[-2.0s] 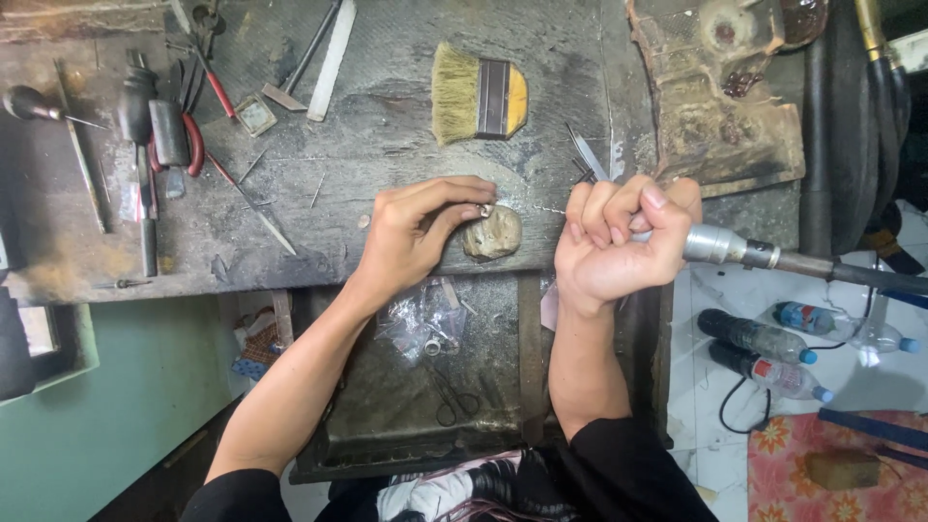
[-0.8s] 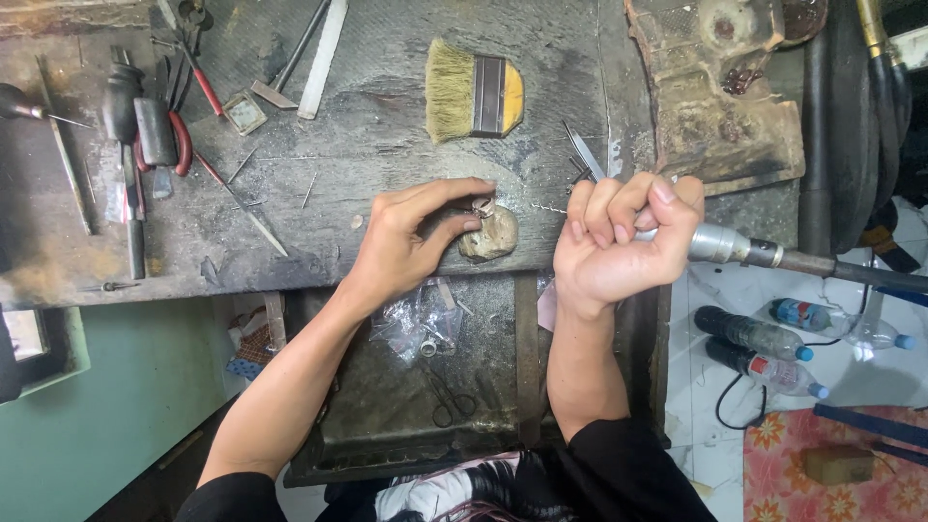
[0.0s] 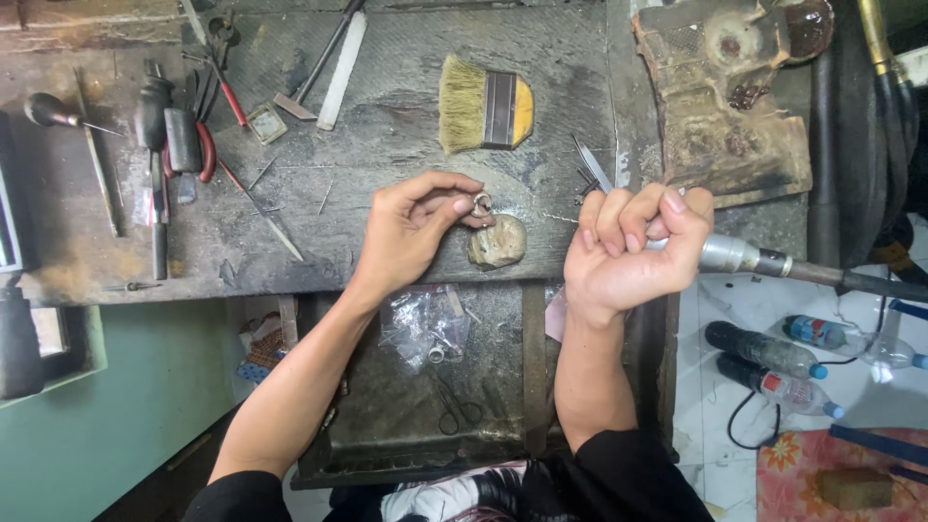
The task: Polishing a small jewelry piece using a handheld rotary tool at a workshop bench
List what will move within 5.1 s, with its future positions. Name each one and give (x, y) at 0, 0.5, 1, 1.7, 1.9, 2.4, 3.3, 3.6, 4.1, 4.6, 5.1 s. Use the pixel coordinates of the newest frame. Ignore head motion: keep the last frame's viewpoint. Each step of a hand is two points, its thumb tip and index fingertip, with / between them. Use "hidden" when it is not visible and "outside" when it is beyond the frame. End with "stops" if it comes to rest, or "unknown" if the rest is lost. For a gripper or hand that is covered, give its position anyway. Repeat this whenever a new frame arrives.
small silver ring: (483, 204) (474, 204) (491, 212) (497, 216) (496, 216) (495, 216) (494, 214) (494, 213) (487, 205) (484, 201) (495, 213)
silver flex-shaft rotary handpiece: (710, 251) (714, 252) (698, 238) (656, 244) stops
left hand: (469, 202)/(480, 183) (456, 192)/(465, 183) (487, 224)/(492, 196) (487, 221)/(501, 213) (484, 215)/(498, 210) (486, 222)/(499, 211) (481, 212)/(500, 204) (481, 212)/(500, 203) (476, 184)/(502, 190) (476, 184)/(499, 189) (485, 220)/(501, 202)
right hand: (671, 198)/(669, 234) (673, 197)/(670, 236) (700, 180)/(656, 215) (639, 183)/(609, 237) (641, 185)/(606, 241) (630, 186)/(623, 222) (617, 191)/(617, 226) (624, 189)/(606, 241) (633, 195)/(619, 237) (624, 196)/(621, 232) (625, 192)/(615, 235)

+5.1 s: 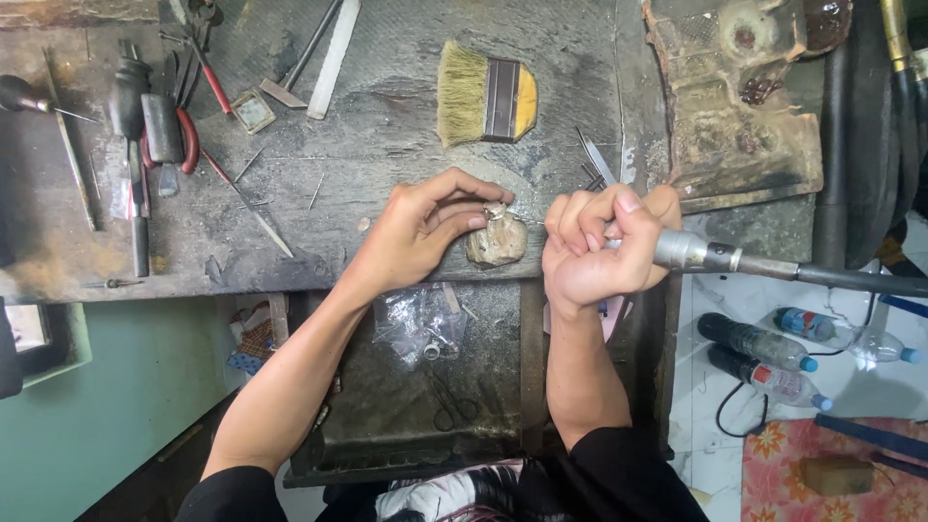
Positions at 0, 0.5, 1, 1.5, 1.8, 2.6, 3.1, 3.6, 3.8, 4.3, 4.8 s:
silver flex-shaft rotary handpiece: (666, 248) (657, 248) (654, 246) (650, 248) (650, 249) (651, 249) (649, 249) (652, 250) (653, 251) (645, 249) (645, 248)
right hand: (635, 193)/(622, 239) (621, 196)/(619, 233) (616, 195)/(617, 229) (613, 198)/(615, 229) (613, 199)/(616, 229) (614, 198)/(618, 229) (611, 197)/(613, 230) (613, 198)/(619, 228) (612, 199)/(618, 229) (609, 197)/(615, 228) (617, 197)/(598, 244)

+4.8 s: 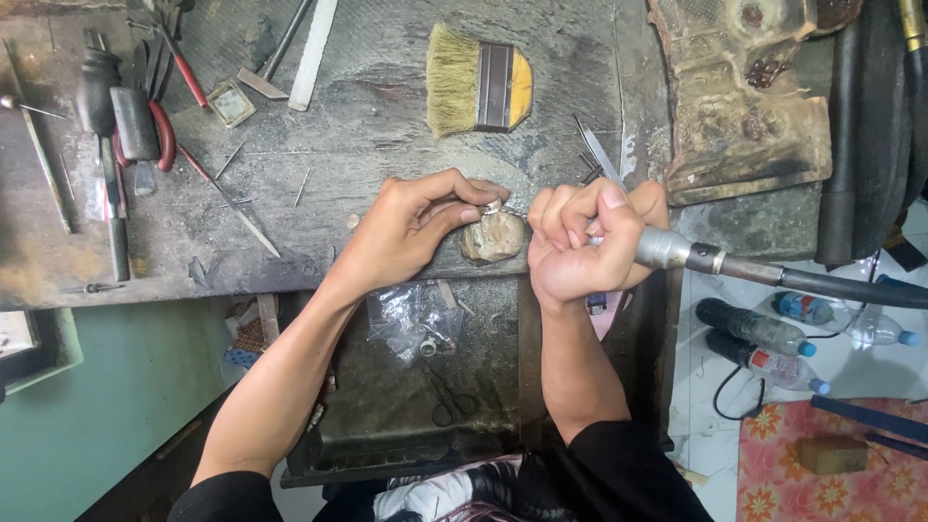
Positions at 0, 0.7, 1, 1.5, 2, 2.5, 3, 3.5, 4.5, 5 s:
silver flex-shaft rotary handpiece: (648, 245) (649, 246) (646, 245) (638, 237) (639, 236) (639, 233) (636, 233) (670, 237) (655, 254) (639, 254)
right hand: (618, 191)/(598, 241) (620, 192)/(594, 248) (610, 188)/(586, 245) (596, 182)/(598, 214) (588, 184)/(594, 216) (586, 183)/(594, 212) (582, 185)/(591, 214) (634, 186)/(625, 215) (653, 187)/(613, 231) (619, 190)/(592, 244)

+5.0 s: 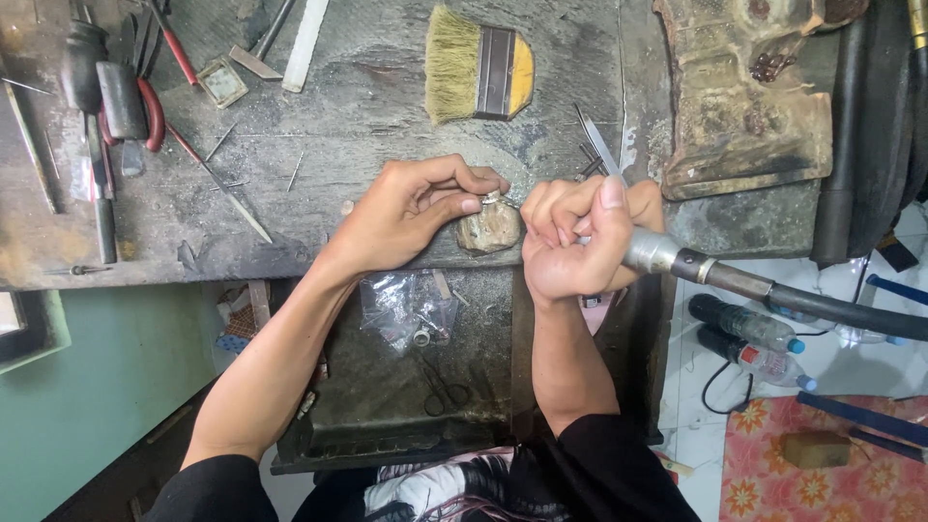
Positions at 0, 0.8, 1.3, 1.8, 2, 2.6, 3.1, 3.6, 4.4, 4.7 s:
silver flex-shaft rotary handpiece: (638, 246) (628, 225) (629, 218) (633, 215) (634, 215) (692, 250) (661, 238) (647, 234) (628, 241) (627, 239)
right hand: (620, 181)/(590, 236) (587, 164)/(588, 205) (580, 160)/(585, 201) (580, 159)/(590, 198) (581, 158)/(589, 196) (686, 175)/(638, 227) (651, 177)/(612, 219) (634, 174)/(596, 236) (584, 186)/(588, 218) (580, 183)/(587, 215)

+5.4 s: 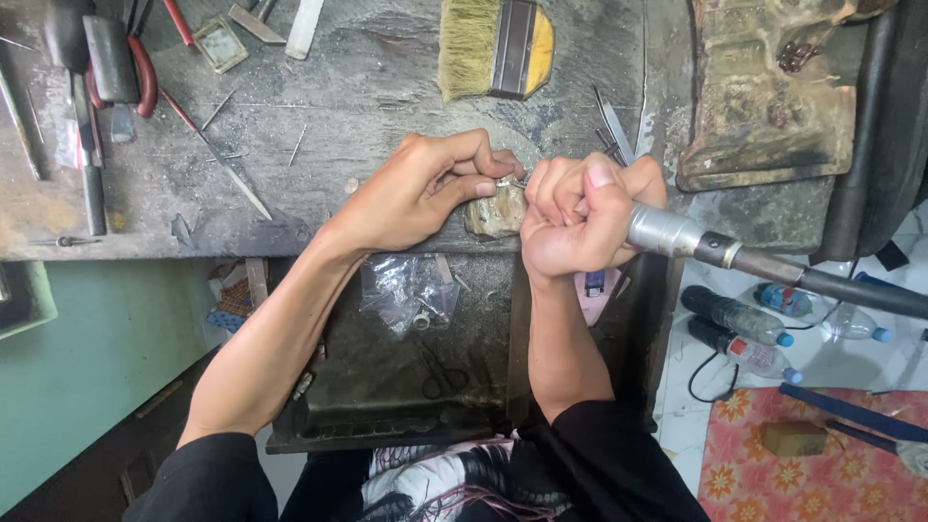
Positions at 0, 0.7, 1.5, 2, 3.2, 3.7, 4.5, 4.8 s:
silver flex-shaft rotary handpiece: (648, 226) (676, 236) (708, 256) (693, 244) (652, 229) (650, 226) (707, 250) (728, 264)
left hand: (494, 184)/(498, 190) (494, 185)/(502, 181) (500, 154)/(537, 158) (498, 167)/(519, 165) (496, 185)/(499, 192) (495, 185)/(499, 189) (496, 186)/(500, 184) (491, 173)/(508, 149)
right hand: (602, 167)/(606, 202) (632, 181)/(627, 215) (674, 199)/(634, 245) (658, 183)/(628, 238) (602, 169)/(605, 206) (592, 169)/(601, 207) (659, 191)/(659, 224) (685, 204)/(665, 244)

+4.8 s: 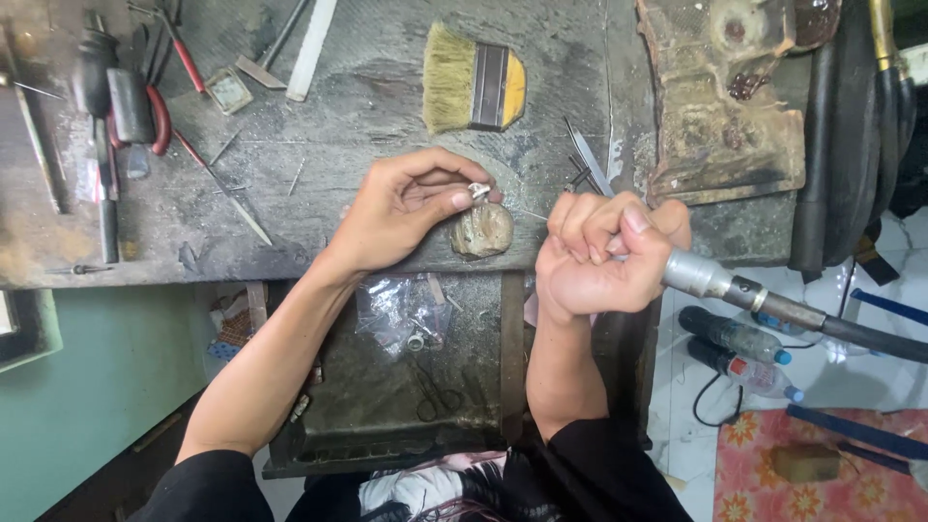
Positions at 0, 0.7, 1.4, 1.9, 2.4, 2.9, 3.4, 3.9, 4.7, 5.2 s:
silver flex-shaft rotary handpiece: (682, 268) (684, 270) (644, 230) (633, 236) (625, 238) (627, 229) (666, 248) (633, 233) (621, 238) (621, 239)
left hand: (469, 195)/(484, 174) (464, 181)/(471, 190) (480, 217)/(484, 204) (481, 216)/(484, 207) (479, 209)/(480, 212) (479, 207)/(477, 212) (476, 207)/(480, 206) (476, 207)/(480, 205) (477, 208)/(479, 209) (479, 208)/(480, 213)
right hand: (640, 216)/(627, 254) (646, 219)/(621, 270) (637, 171)/(593, 231) (607, 181)/(576, 242) (584, 185)/(580, 221) (574, 183)/(583, 213) (627, 198)/(605, 247) (585, 185)/(587, 222) (565, 190)/(574, 223) (560, 191)/(574, 222)

